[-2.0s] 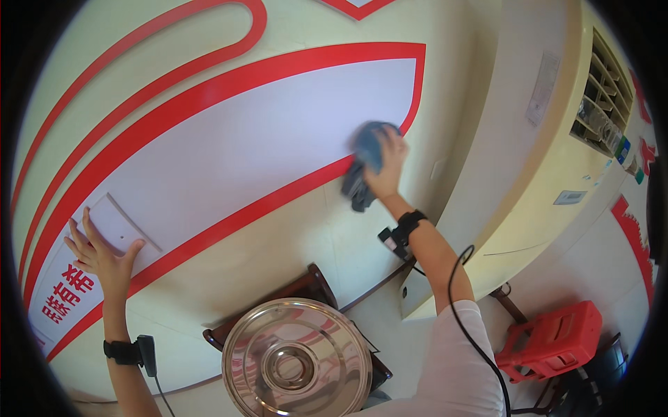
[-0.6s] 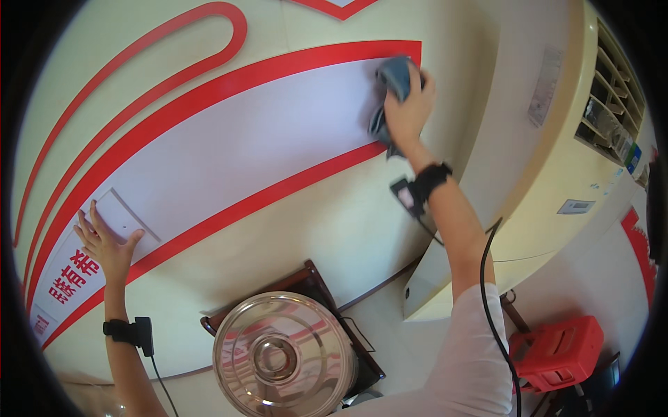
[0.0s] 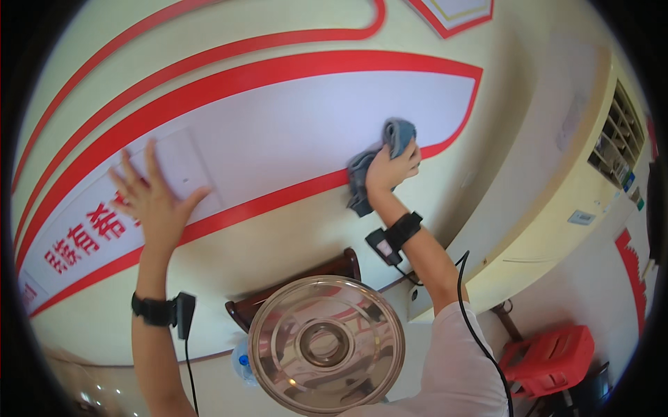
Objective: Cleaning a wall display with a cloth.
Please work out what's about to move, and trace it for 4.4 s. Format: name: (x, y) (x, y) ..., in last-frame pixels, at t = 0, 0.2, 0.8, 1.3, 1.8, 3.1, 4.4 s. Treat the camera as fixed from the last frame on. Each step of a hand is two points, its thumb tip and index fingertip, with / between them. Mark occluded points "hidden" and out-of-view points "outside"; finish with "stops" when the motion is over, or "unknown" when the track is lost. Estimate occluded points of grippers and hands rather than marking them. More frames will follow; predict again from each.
blue-gray cloth: (380, 160) (311, 183) (259, 237) (294, 412) hidden hidden hidden
left hand: (202, 185)/(148, 141) (200, 191)/(153, 145) outside outside unknown
right hand: (387, 146)/(412, 138) (312, 166)/(346, 154) (257, 235)/(262, 212) (301, 409)/(282, 395) outside unknown

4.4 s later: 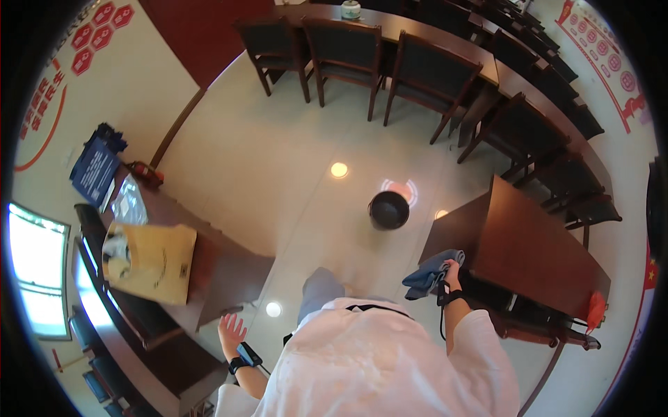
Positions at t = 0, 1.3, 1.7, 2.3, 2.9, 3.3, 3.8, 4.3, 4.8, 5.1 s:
blue-gray cloth: (432, 273) (482, 182) (522, 208) (571, 242) (601, 251) (609, 264) (620, 265) (622, 259) hidden hidden
left hand: (221, 316)/(228, 313) (475, 116)/(471, 123) (534, 172)/(530, 177) (579, 229)/(576, 230) (606, 247)/(599, 251) (613, 260)/(608, 261) (624, 257)/(620, 264) (625, 246)/(622, 252) unknown
right hand: (446, 259)/(443, 262) (492, 185)/(490, 189) (528, 211)/(526, 214) (577, 248)/(573, 246) (604, 254)/(601, 255) (609, 269)/(610, 270) (622, 273)/(620, 271) (631, 272)/(628, 271) (621, 299)/(618, 297) (618, 297)/(616, 295)

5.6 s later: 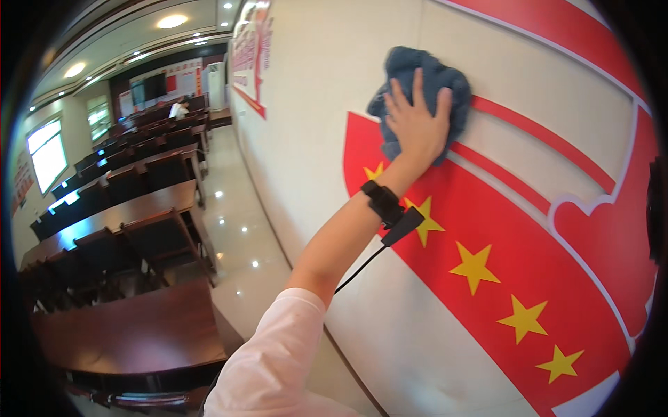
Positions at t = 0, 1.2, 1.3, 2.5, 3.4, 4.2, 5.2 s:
blue-gray cloth: (421, 104) (521, 146) (518, 146) (563, 186) (592, 201) (642, 228) (608, 313)
left hand: (446, 94)/(413, 72) (548, 143)/(519, 98) (543, 139)/(515, 94) (565, 248)/(585, 185) (591, 236)/(627, 190) unknown

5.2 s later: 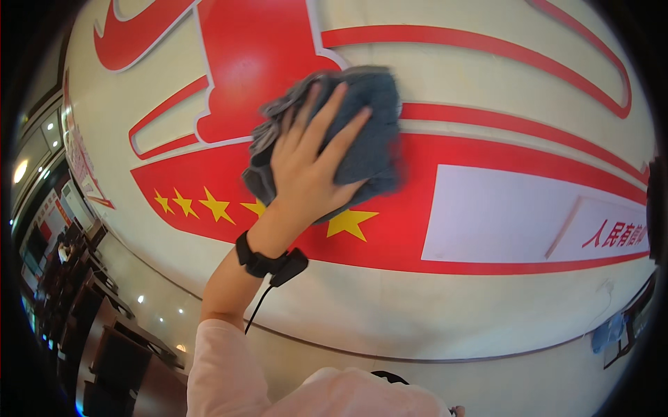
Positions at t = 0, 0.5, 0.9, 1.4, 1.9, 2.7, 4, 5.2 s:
blue-gray cloth: (329, 141) (262, 121) outside (234, 17) outside outside hidden outside
left hand: (360, 170)/(371, 114) (294, 135)/(283, 78) outside (279, 10)/outside outside unknown
right hand: (443, 409)/(444, 409) (443, 392)/(445, 385) (506, 374)/(514, 373) (569, 162)/(575, 124) (557, 153)/(559, 112) (563, 161)/(568, 128) (558, 165)/(564, 129) (560, 154)/(564, 119)

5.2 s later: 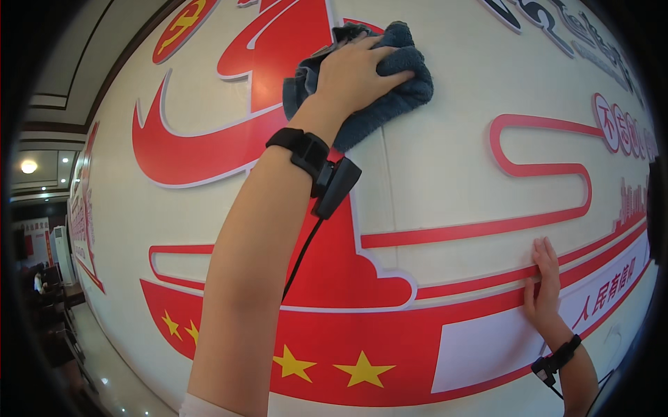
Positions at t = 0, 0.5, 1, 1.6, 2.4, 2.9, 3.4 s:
blue-gray cloth: (360, 83) (313, 123) (190, 163) (263, 115) (231, 171) (173, 177) (175, 176)
left hand: (408, 77)/(391, 50) (355, 120)/(344, 86) (203, 150)/(199, 130) (291, 84)/(276, 70) (260, 164)/(252, 134) (182, 158)/(175, 142) (184, 151)/(175, 139)
right hand: (535, 276)/(535, 252) (541, 269)/(541, 246) (550, 268)/(553, 246) (555, 268)/(561, 245) (571, 262)/(579, 241) (535, 287)/(548, 263) (516, 296)/(538, 278)

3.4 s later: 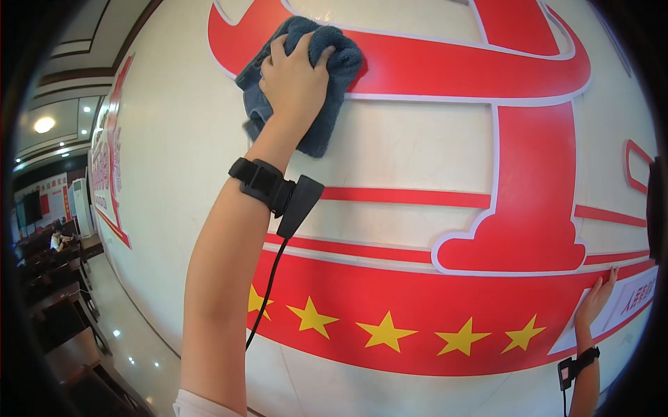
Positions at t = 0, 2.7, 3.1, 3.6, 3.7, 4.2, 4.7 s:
blue-gray cloth: (300, 83) (210, 36) (292, 47) (295, 33) (285, 14) (236, 18) (181, 141)
left hand: (329, 50)/(311, 33) (212, 3)/(194, 17) (318, 17)/outside (323, 1)/outside outside outside (168, 121)/(166, 118)
right hand: (602, 277)/(614, 266) (594, 283)/(605, 275) (587, 283)/(604, 276) (583, 287)/(602, 277) (585, 291)/(603, 283) (578, 286)/(596, 282) (577, 320)/(593, 309)

